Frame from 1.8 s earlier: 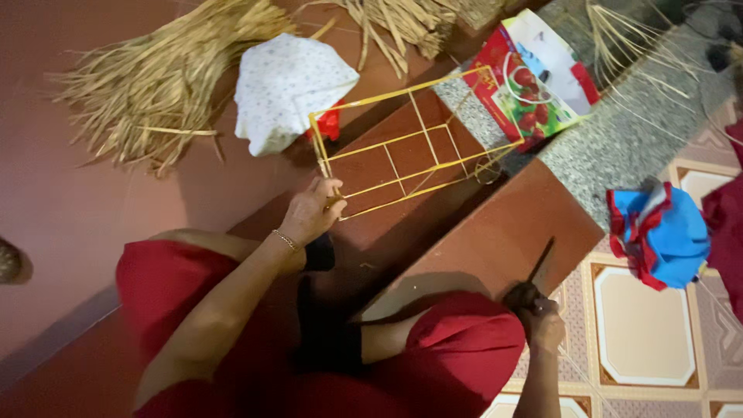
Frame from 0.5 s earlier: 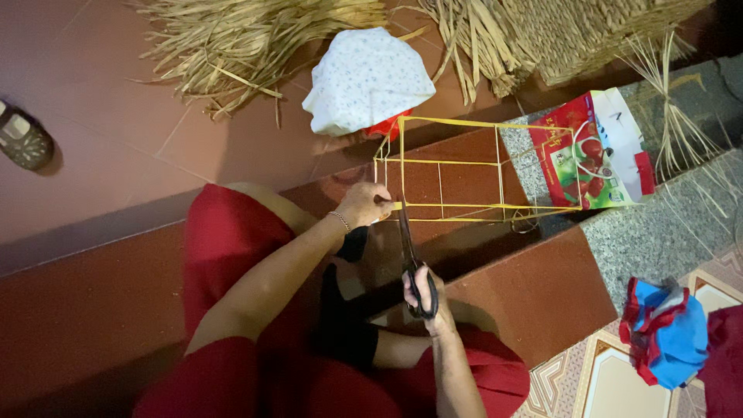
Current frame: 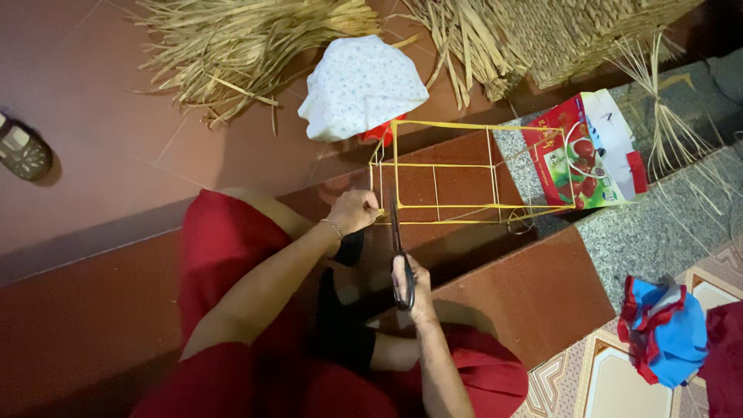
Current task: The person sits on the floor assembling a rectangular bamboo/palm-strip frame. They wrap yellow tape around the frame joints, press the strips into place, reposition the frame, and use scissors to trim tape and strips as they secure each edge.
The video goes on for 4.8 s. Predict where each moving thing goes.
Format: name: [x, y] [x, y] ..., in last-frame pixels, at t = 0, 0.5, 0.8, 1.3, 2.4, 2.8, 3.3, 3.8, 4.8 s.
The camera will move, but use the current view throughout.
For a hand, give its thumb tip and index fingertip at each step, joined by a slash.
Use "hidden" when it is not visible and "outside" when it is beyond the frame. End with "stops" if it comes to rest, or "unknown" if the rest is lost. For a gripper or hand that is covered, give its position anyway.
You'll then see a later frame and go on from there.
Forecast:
yellow-taped rectangular wire frame: [462, 174] [463, 176] [457, 176] [453, 161] [457, 172] [431, 169] [447, 174] stops
black scissors: [399, 255] [532, 325] [560, 379] [529, 375] [546, 390] stops
roll of yellow tape: hidden hidden hidden [399, 187] hidden hidden [389, 234] hidden hidden
left hand: [380, 210]/[376, 210] [391, 222]/[386, 220] [395, 215]/[391, 213] [409, 167]/[408, 164] [430, 222]/[436, 217] [396, 242]/[397, 240] [402, 223]/[397, 218] [419, 226]/[424, 224] [408, 144]/[390, 139]
right hand: [397, 260]/[396, 276] [516, 327]/[526, 318] [543, 374]/[559, 380] [514, 375]/[523, 374] [519, 296]/[534, 285] [500, 232]/[512, 214] [499, 251]/[532, 236] [433, 232]/[438, 224] [501, 161]/[506, 161]

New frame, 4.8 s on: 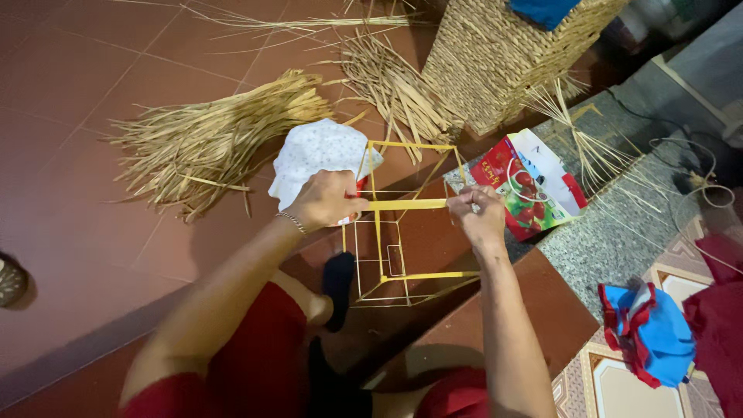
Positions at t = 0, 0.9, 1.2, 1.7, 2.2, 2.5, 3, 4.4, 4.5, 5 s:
yellow-taped rectangular wire frame: [409, 224] [409, 224] [409, 224] [409, 224] [409, 224] [409, 224] [409, 224] [435, 224] [435, 226] [446, 225]
roll of yellow tape: hidden hidden hidden hidden [355, 226] [374, 221] hidden [402, 209] stops
left hand: [365, 204]/[350, 203] [373, 204]/[380, 200] [384, 209]/[378, 204] [389, 212]/[379, 208] [384, 204]/[376, 204] [391, 202]/[386, 203] [408, 203]/[398, 182] [479, 276]/[469, 280] [480, 278]/[471, 279] [482, 276]/[486, 267]
right hand: [451, 203]/[456, 203] [446, 204]/[462, 201] [443, 208]/[444, 203] [444, 209]/[444, 202] [485, 230]/[493, 215] [544, 350]/[549, 350] [522, 407]/[533, 405] [507, 413]/[527, 411] [510, 415]/[527, 410] [477, 320]/[485, 319]

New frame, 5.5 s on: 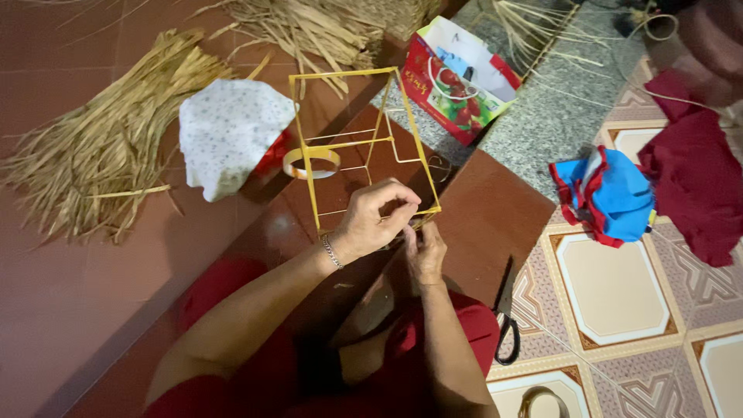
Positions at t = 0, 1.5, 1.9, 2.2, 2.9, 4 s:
black scissors: [505, 313] [505, 313] [505, 313] [504, 284] [519, 308] [349, 217]
roll of yellow tape: [311, 163] [311, 163] [311, 163] [311, 151] [307, 185] [305, 184]
left hand: [413, 203]/[413, 198] [341, 250]/[347, 247] [324, 206]/[317, 193] [308, 150]/[303, 134] [324, 154]/[317, 161] [317, 152]/[314, 151]
right hand: [406, 225]/[414, 227] [410, 223]/[413, 216] [423, 227]/[428, 215] [509, 265]/[516, 261] [516, 314]/[532, 305] [374, 243]/[386, 201]

